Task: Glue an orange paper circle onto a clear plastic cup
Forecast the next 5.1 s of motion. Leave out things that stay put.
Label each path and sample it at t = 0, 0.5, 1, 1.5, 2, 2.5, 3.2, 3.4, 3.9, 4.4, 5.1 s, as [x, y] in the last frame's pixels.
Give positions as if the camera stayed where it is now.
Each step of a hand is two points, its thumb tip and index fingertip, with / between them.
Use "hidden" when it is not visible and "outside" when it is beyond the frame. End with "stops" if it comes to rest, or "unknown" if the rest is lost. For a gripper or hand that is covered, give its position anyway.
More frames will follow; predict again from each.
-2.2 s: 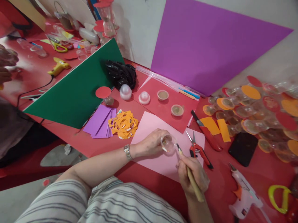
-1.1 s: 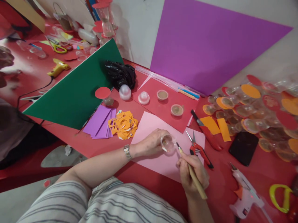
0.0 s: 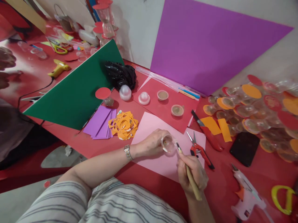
wooden-handled craft knife: [189, 173] [196, 177] [191, 173] [196, 175] [190, 175] [188, 173] [194, 176] [191, 174] [191, 170] [195, 160] [188, 158]
left hand: [168, 149]/[170, 146] [167, 147]/[169, 140] [167, 146]/[169, 142] [165, 146]/[170, 142] [166, 147]/[170, 142] [165, 148]/[170, 141] [166, 147]/[170, 141] [165, 148]/[170, 141] [166, 148]/[170, 142] [164, 151]/[171, 144] [168, 149]/[172, 144]
right hand: [182, 160]/[178, 157] [188, 164]/[185, 163] [183, 162]/[180, 157] [186, 163]/[184, 159] [182, 164]/[179, 159] [181, 161]/[178, 156] [184, 165]/[183, 160] [182, 162]/[181, 157] [183, 159]/[181, 154] [184, 154]/[184, 146] [180, 150]/[176, 150]

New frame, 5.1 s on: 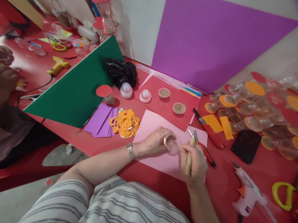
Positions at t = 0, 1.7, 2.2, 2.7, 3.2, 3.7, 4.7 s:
wooden-handled craft knife: [191, 155] [193, 151] [196, 156] [193, 177] [189, 178] [184, 174] [186, 175]
right hand: [182, 147]/[178, 147] [184, 143]/[183, 145] [187, 149]/[183, 145] [183, 165]/[185, 161] [183, 163]/[181, 162] [180, 161]/[177, 159] [182, 162]/[177, 160]

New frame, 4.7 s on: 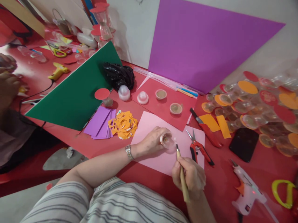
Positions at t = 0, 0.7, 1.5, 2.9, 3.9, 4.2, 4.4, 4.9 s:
wooden-handled craft knife: [182, 174] [182, 172] [183, 170] [200, 169] [187, 157] [186, 157] [188, 156] [185, 158]
right hand: [179, 161]/[174, 160] [179, 161]/[175, 159] [180, 158]/[176, 157] [189, 160]/[188, 151] [176, 148]/[175, 151] [177, 148]/[175, 151] [178, 147]/[176, 149] [175, 151]/[172, 150]

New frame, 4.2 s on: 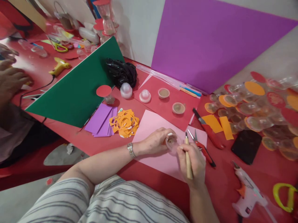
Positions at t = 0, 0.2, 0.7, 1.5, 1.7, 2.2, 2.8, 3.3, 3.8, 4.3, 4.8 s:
clear plastic cup with orange base: [172, 142] [172, 143] [172, 142] [172, 143] [174, 146] [173, 147] [175, 147] [175, 150] stops
wooden-handled craft knife: [188, 157] [190, 157] [187, 159] [192, 156] [193, 155] [189, 156] [197, 159] [194, 159] [199, 162] [194, 160] [203, 166]
left hand: [171, 148]/[174, 140] [171, 147]/[174, 140] [171, 148]/[175, 141] [173, 150]/[172, 139] [173, 149]/[171, 140] [169, 145]/[170, 143] [174, 155]/[171, 143] [173, 151]/[171, 145] [175, 157]/[175, 145] [171, 149]/[175, 144] [174, 157]/[176, 147]
right hand: [179, 148]/[177, 151] [181, 147]/[178, 149] [177, 151]/[174, 150] [177, 150]/[180, 148] [176, 147]/[182, 150] [179, 147]/[178, 150] [185, 148]/[183, 157] [182, 146]/[181, 154] [186, 150]/[182, 158] [181, 147]/[181, 154] [184, 150]/[182, 160]

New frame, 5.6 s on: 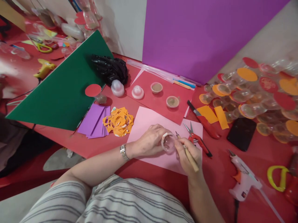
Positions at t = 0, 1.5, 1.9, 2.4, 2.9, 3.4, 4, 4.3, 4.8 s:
wooden-handled craft knife: [188, 153] [171, 127] stops
left hand: [171, 148]/[172, 140] [167, 142]/[169, 135] [168, 141]/[169, 135] [166, 144]/[171, 135] [165, 145]/[171, 134] [169, 150]/[172, 134] [170, 153]/[169, 138] [169, 149]/[168, 136] [171, 155]/[172, 137]
right hand: [174, 141]/[174, 149] [174, 143]/[172, 143] [175, 143]/[174, 146] [171, 140]/[174, 150] [177, 140]/[172, 149] [172, 141]/[173, 152] [177, 142]/[173, 156] [173, 142]/[174, 153] [175, 146]/[174, 160]

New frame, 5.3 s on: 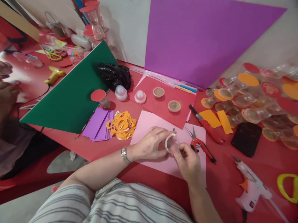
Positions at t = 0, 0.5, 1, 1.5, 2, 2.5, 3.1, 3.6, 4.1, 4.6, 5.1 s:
left hand: [169, 152]/[175, 136] [173, 156]/[176, 141] [171, 153]/[175, 137] [173, 154]/[173, 144] [172, 159]/[172, 149] [171, 155]/[172, 140] [172, 158]/[175, 141] [172, 155]/[172, 138] [172, 155]/[169, 139] stops
right hand: [173, 146]/[176, 157] [176, 146]/[174, 158] [181, 144]/[174, 157] [174, 144]/[177, 156] [175, 147]/[173, 157] [177, 145]/[175, 156] [175, 148]/[173, 158] [172, 148]/[173, 157] [168, 150]/[173, 156] [173, 148]/[170, 156] [171, 150]/[172, 156]

